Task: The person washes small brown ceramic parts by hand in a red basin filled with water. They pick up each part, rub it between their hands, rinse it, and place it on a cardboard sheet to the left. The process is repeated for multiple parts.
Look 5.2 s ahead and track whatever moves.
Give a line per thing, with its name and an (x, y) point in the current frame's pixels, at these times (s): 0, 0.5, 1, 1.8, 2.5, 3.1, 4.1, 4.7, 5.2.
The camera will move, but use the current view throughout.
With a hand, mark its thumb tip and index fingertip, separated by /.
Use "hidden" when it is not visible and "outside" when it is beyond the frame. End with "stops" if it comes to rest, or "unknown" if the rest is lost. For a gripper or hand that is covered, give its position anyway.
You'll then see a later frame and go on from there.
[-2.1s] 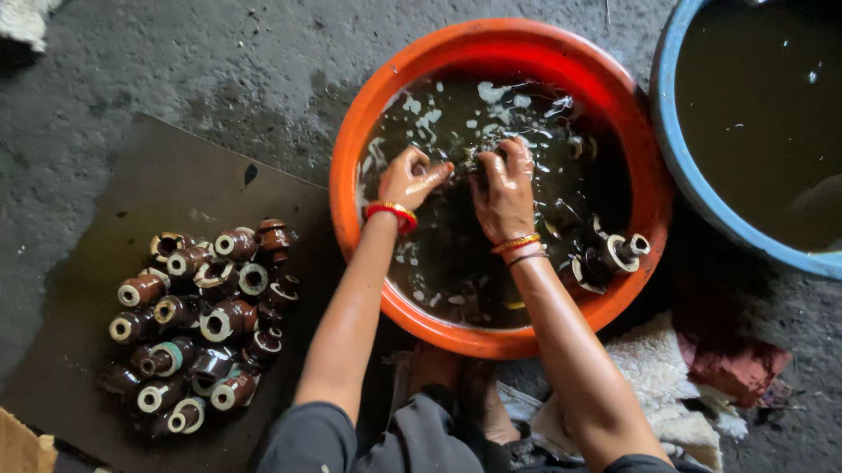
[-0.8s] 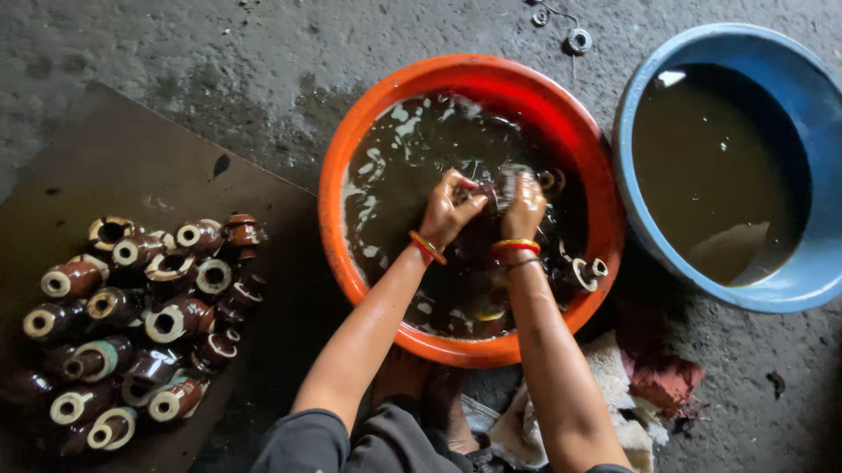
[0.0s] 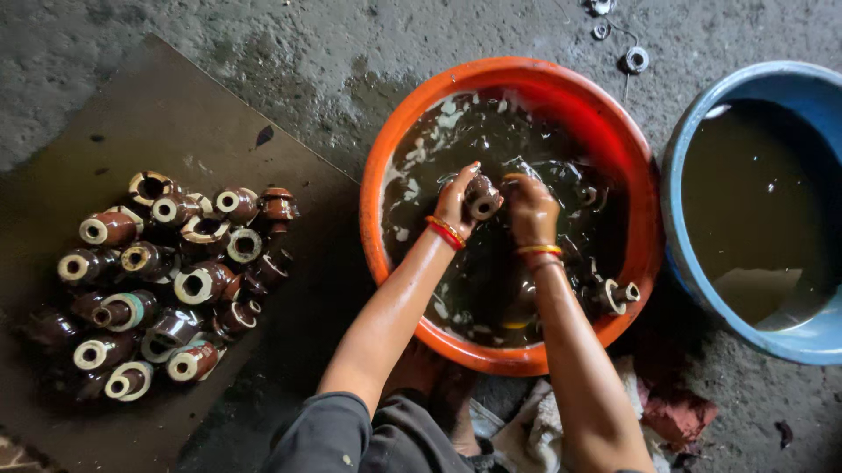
steel wool scrubber: (518, 187) (502, 194) (505, 193) (534, 200) (520, 205) (535, 247) (534, 185) (559, 192) (528, 205)
brown ceramic insulator with cream tip: (482, 198) (484, 207) (488, 200) (493, 191) (498, 207) (489, 213) (489, 187) (508, 202) (504, 213)
left hand: (473, 162)/(481, 171) (484, 169)/(497, 174) (478, 165)/(505, 178) (486, 167)/(489, 164) (495, 163)/(501, 190) (485, 164)/(489, 188) (470, 168)/(476, 171) (494, 178)/(503, 183) (508, 190)/(519, 198)
right hand: (520, 192)/(514, 177) (478, 205)/(493, 187) (496, 193)/(508, 187) (512, 210)/(519, 183) (507, 193)/(520, 194) (543, 227)/(541, 233) (516, 176)/(530, 150) (589, 183)/(577, 172) (515, 184)/(523, 190)

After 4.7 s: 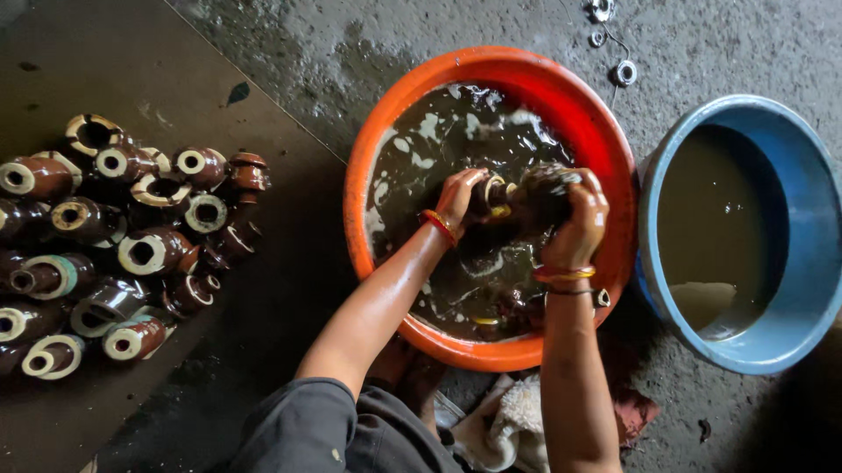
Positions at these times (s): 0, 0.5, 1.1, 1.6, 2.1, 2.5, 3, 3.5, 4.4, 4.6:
steel wool scrubber: (546, 193) (517, 203) (548, 224) (541, 254) (535, 255) (550, 243) (539, 245) (533, 252) (537, 255) (526, 255)
brown ceramic insulator with cream tip: (492, 197) (487, 208) (485, 190) (572, 193) (600, 212) (461, 209) (79, 194) (101, 188) (106, 200) (106, 200)
left hand: (480, 171)/(488, 177) (493, 185)/(503, 195) (485, 156)/(499, 171) (593, 98)/(599, 178) (629, 170)/(611, 184) (473, 163)/(455, 182) (103, 162)/(97, 191) (135, 127)/(122, 152) (474, 206)/(480, 181) (442, 210)/(459, 185)
right hand: (576, 188)/(565, 176) (507, 181)/(513, 187) (568, 212)/(558, 213) (540, 238)/(535, 243) (535, 237)/(532, 245) (543, 229)/(542, 231) (528, 238)/(530, 238) (528, 241)/(529, 245) (539, 237)/(536, 247) (526, 237)/(529, 248)

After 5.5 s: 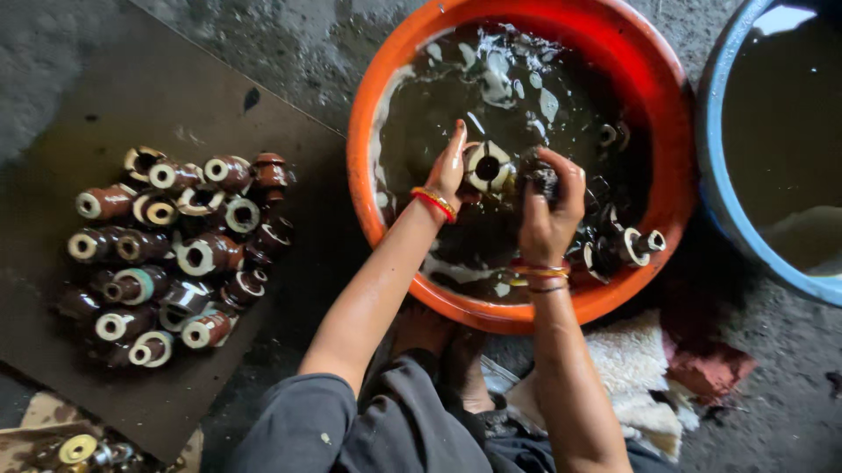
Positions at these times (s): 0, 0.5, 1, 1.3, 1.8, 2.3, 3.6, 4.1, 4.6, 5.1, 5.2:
steel wool scrubber: (539, 179) (551, 119) (522, 166) (519, 133) (503, 159) (516, 160) (541, 128) (532, 140) (557, 153) (623, 146) (617, 148)
chipped brown ceramic sleeve: (485, 168) (501, 160) (481, 142) (489, 146) (499, 148) (494, 163) (512, 147) (514, 158) (539, 166) (497, 169) (490, 160)
left hand: (467, 121)/(498, 150) (489, 133)/(513, 140) (459, 124)/(485, 115) (464, 108)/(496, 114) (490, 105)/(521, 109) (500, 125)/(521, 118) (505, 160)/(522, 124) (525, 149)/(535, 112) (540, 171)/(542, 143) (474, 129)/(518, 161) (470, 124)/(512, 156)
right hand: (525, 184)/(533, 155) (544, 120)/(545, 119) (504, 173)/(517, 143) (512, 138)/(521, 128) (494, 179)/(511, 145) (507, 182)/(514, 145) (548, 124)/(539, 129) (539, 145)/(539, 135) (559, 137)/(546, 140) (640, 136)/(616, 143) (640, 142)/(620, 150)

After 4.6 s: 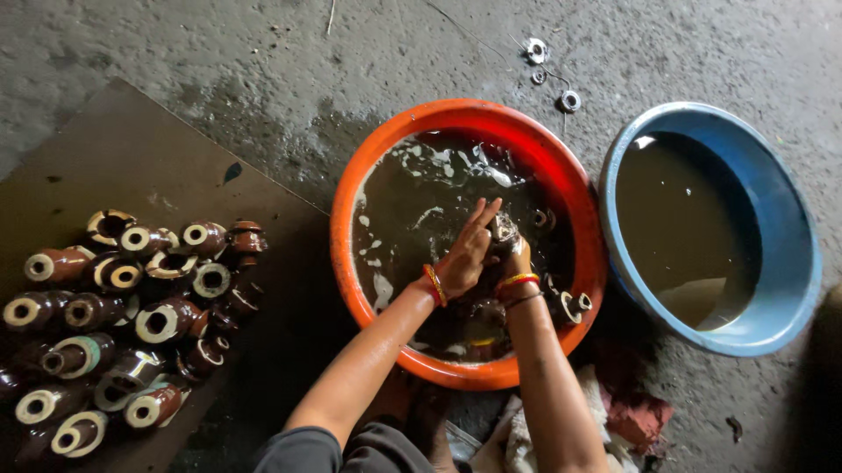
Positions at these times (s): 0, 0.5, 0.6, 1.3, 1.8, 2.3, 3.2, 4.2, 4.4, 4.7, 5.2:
steel wool scrubber: (504, 234) (554, 230) (549, 232) (531, 223) (539, 225) (541, 230) (501, 243) (479, 254) (492, 248) (487, 231) (500, 242)
chipped brown ceramic sleeve: (495, 243) (464, 243) (458, 236) (167, 266) (121, 311) stops
small brown ceramic insulator: hidden hidden hidden hidden hidden hidden (439, 254) (463, 247) (469, 235) (443, 233) (462, 236)
left hand: (494, 248)/(496, 225) (440, 211)/(476, 239) (437, 207)/(470, 234) (217, 250)/(206, 248) (326, 217)/(316, 213) (463, 250)/(460, 214) (447, 219)/(448, 234) (446, 217)/(460, 219) (459, 227)/(461, 216) (435, 219)/(446, 218) (480, 258)/(464, 221)
right hand: (505, 221)/(494, 223) (566, 223)/(548, 227) (566, 227)/(552, 233) (549, 209)/(545, 211) (556, 216)/(551, 226) (549, 221)/(544, 233) (499, 239)/(506, 230) (487, 229)/(471, 234) (507, 223)/(487, 224) (486, 241)/(493, 222) (498, 255)/(498, 227)

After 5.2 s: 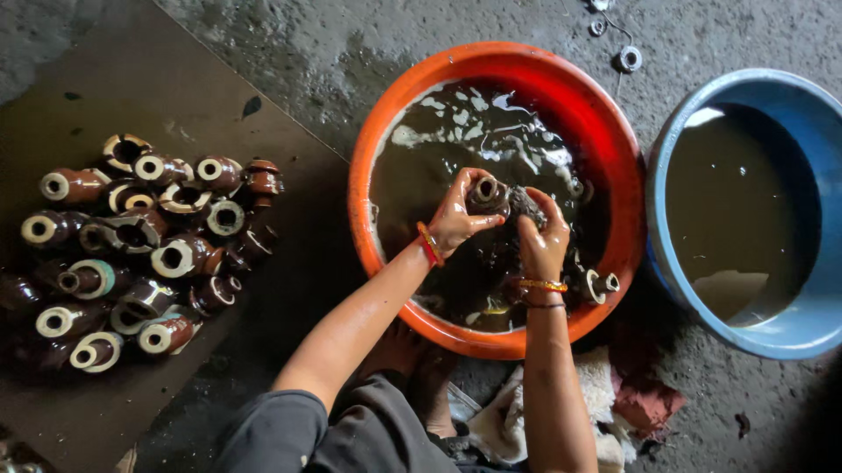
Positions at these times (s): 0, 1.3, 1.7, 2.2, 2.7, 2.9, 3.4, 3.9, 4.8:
steel wool scrubber: (526, 208) (507, 218) (507, 218) (507, 218) (507, 218) (507, 218) (469, 230) (462, 236) (494, 197)
small brown ceramic insulator: (487, 196) (645, 74) (621, 84) stops
dark ceramic insulator with pale collar: (595, 285) (595, 285) (595, 285) (579, 295) (564, 304) (521, 287) (420, 222) (416, 230) (454, 221)
left hand: (502, 221)/(490, 180) (477, 208)/(476, 203) (464, 218)/(459, 205) (447, 234)/(443, 214) (463, 227)/(460, 213) (459, 211)/(469, 231) (405, 176)/(425, 200) (426, 195)/(435, 204) (438, 200)/(458, 196)
right hand: (522, 221)/(527, 191) (632, 86)/(655, 86) (549, 166)/(558, 147) (538, 285)/(566, 265) (537, 298)/(568, 291) (481, 282)/(534, 281) (456, 227)/(468, 195) (447, 247)/(450, 220) (506, 182)/(501, 181)

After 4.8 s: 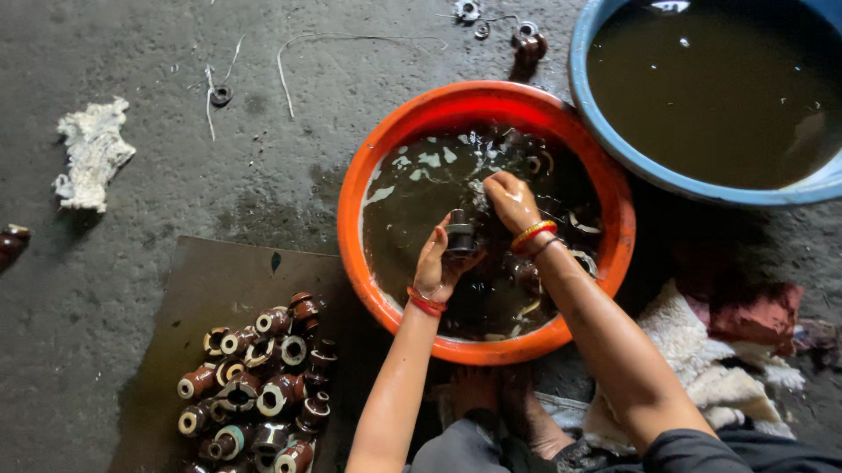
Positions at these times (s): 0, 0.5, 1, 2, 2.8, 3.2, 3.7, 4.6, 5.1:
steel wool scrubber: (484, 197) (477, 217) (443, 234) (513, 184) hidden hidden hidden (535, 195) (488, 215)
dark ceramic insulator with pale collar: (460, 236) (443, 249) (432, 248) (457, 209) (295, 463) outside stops
left hand: (438, 229)/(455, 215) (440, 219)/(441, 215) (422, 221)/(435, 218) (443, 178)/(451, 169) (299, 425)/(310, 414) outside/(287, 466) outside (436, 297)/(426, 263) (436, 231)/(448, 237)
right hand: (484, 179)/(482, 181) (472, 209)/(470, 200) (433, 238)/(439, 230) (519, 178)/(503, 160) unknown

